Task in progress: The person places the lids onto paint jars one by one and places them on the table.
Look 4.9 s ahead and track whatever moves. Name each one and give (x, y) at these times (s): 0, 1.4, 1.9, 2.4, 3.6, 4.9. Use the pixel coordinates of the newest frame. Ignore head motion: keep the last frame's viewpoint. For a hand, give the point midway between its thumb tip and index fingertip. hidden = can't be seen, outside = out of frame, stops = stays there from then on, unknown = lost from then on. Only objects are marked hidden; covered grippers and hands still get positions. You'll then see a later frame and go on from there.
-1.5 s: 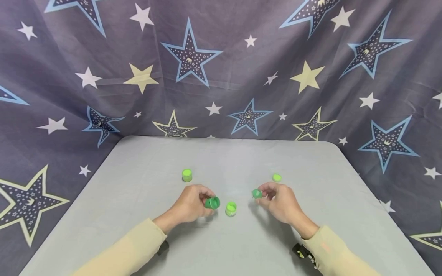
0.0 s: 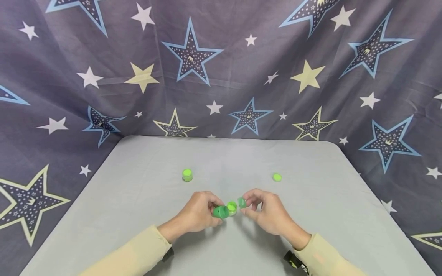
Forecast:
dark green jar lid: (242, 202) (235, 210) stops
right hand: (237, 205) (232, 214) stops

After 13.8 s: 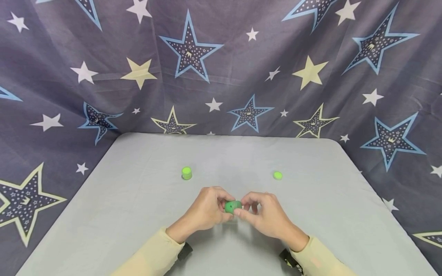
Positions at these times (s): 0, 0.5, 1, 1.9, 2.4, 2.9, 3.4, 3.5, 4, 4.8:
dark green paint jar: (231, 207) (230, 207) (231, 207) (231, 208) (231, 207) (231, 207) (230, 207) (230, 207) (231, 208) (227, 198)
dark green jar lid: (238, 205) (237, 205) (238, 206) (237, 205) (238, 207) (238, 207) (237, 205) (237, 205) (237, 205) (230, 196)
left hand: (228, 211) (228, 211) (228, 210) (229, 211) (228, 211) (228, 211) (229, 210) (229, 211) (230, 212) (225, 200)

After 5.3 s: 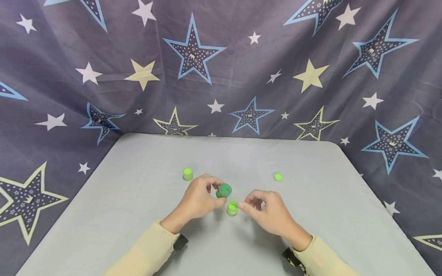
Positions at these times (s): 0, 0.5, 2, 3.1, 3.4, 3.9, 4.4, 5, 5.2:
dark green paint jar: (222, 192) (217, 183) (213, 174) stops
dark green jar lid: (225, 189) (218, 180) (213, 171) stops
left hand: (220, 193) (214, 184) (207, 174) (211, 176) (214, 183) (217, 196) (222, 204) (226, 208) (227, 209)
right hand: (236, 204) (240, 203) (243, 203) (245, 197) (245, 195) (247, 192) (250, 192) (253, 192) (254, 192)

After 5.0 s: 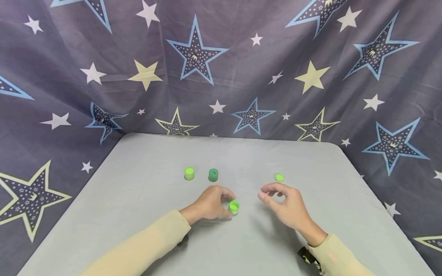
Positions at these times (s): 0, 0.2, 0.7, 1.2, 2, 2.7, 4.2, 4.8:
lime green paint jar: (233, 208) (234, 208) (234, 208) (233, 204) (232, 202) (232, 202) (230, 201) (230, 196)
left hand: (228, 208) (228, 208) (229, 211) (228, 208) (226, 205) (226, 205) (225, 204) (224, 198)
right hand: (255, 192) (255, 192) (259, 188) (266, 180) (276, 171) (276, 173) (271, 175) (266, 172)

